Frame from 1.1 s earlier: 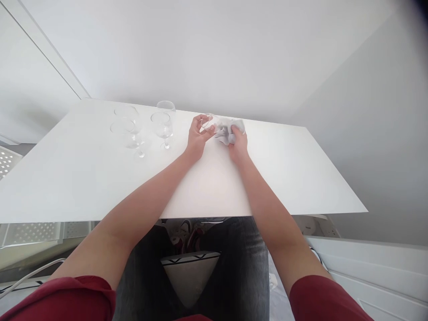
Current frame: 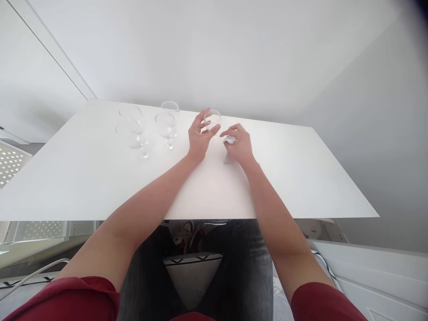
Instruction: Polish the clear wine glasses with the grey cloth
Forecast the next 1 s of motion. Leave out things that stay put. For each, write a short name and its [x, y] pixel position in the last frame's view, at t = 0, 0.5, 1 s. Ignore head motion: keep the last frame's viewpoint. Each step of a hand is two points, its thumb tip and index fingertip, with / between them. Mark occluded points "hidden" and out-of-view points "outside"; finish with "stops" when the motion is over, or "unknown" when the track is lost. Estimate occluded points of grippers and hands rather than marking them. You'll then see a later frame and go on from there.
clear wine glass: [213, 121] [218, 123] [263, 123]
grey cloth: [230, 140] [216, 151] [240, 151]
left hand: [221, 124]/[211, 110] [226, 127]/[214, 112] [215, 121]/[213, 123]
right hand: [229, 142]/[222, 138] [220, 155]/[207, 145] [240, 145]/[243, 141]

